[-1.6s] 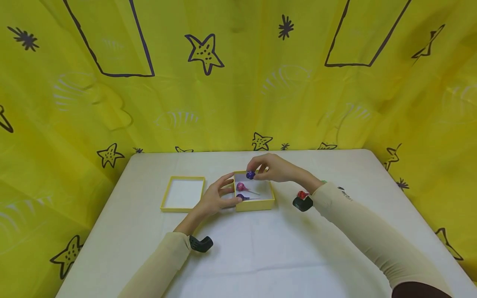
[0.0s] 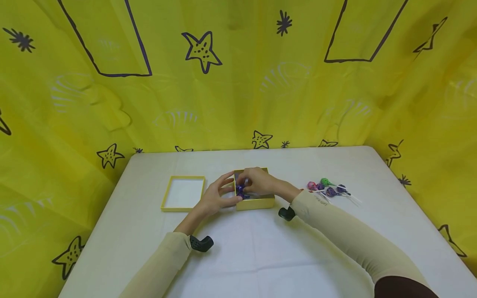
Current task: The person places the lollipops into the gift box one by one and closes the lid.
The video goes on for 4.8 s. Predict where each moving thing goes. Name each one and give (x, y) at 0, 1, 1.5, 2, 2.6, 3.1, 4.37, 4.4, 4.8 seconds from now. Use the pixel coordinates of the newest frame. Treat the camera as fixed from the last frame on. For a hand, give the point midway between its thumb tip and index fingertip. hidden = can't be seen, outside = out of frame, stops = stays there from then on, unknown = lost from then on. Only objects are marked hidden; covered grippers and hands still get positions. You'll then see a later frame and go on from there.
right hand: (243, 190) (244, 189) (248, 183) (270, 178) (295, 178) (301, 186) (305, 195) stops

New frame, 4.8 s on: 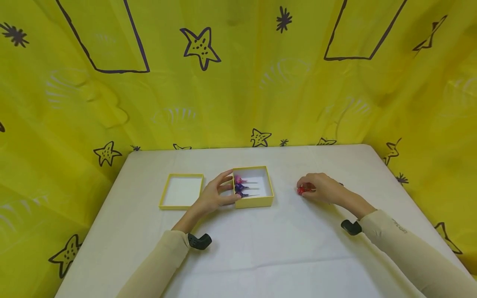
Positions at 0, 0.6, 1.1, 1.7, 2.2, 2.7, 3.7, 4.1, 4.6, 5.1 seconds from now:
red lollipop: (300, 190) (298, 181) (292, 171) (279, 165) (265, 166) (256, 170) (241, 183) (240, 188) (239, 190) (239, 192)
right hand: (304, 194) (302, 184) (297, 173) (284, 168) (270, 169) (260, 172) (245, 187) (243, 190) (242, 193) (243, 196)

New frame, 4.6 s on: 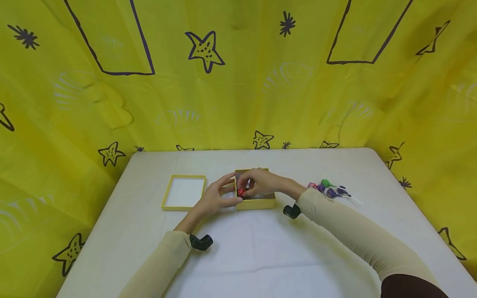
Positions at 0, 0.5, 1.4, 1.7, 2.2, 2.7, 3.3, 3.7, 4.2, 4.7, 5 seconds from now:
right hand: (245, 195) (245, 197) (245, 198) (245, 197) (245, 197) (247, 196) (249, 194) (250, 193) (257, 184) (276, 179) (284, 178)

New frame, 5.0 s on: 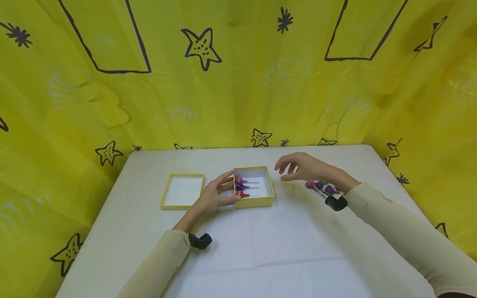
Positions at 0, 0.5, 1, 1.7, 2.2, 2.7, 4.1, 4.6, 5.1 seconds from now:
right hand: (282, 176) (298, 175) (309, 180) (311, 185) stops

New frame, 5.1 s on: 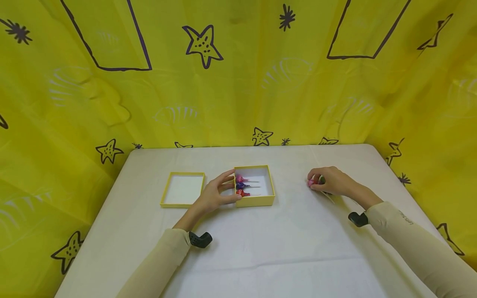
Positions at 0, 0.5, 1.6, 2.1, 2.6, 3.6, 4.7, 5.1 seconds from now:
pink lollipop: (311, 183) (311, 183) (310, 181) (308, 178) (306, 172) (291, 160) (262, 160) (252, 166)
right hand: (314, 186) (313, 186) (313, 184) (311, 180) (307, 175) (294, 163) (266, 163) (256, 169)

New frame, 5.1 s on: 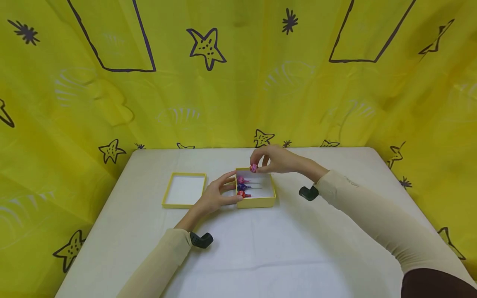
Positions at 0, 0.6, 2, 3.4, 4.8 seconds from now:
pink lollipop: (253, 167) (245, 180) (242, 187) stops
right hand: (257, 171) (249, 183) (245, 189) (244, 188) (265, 175)

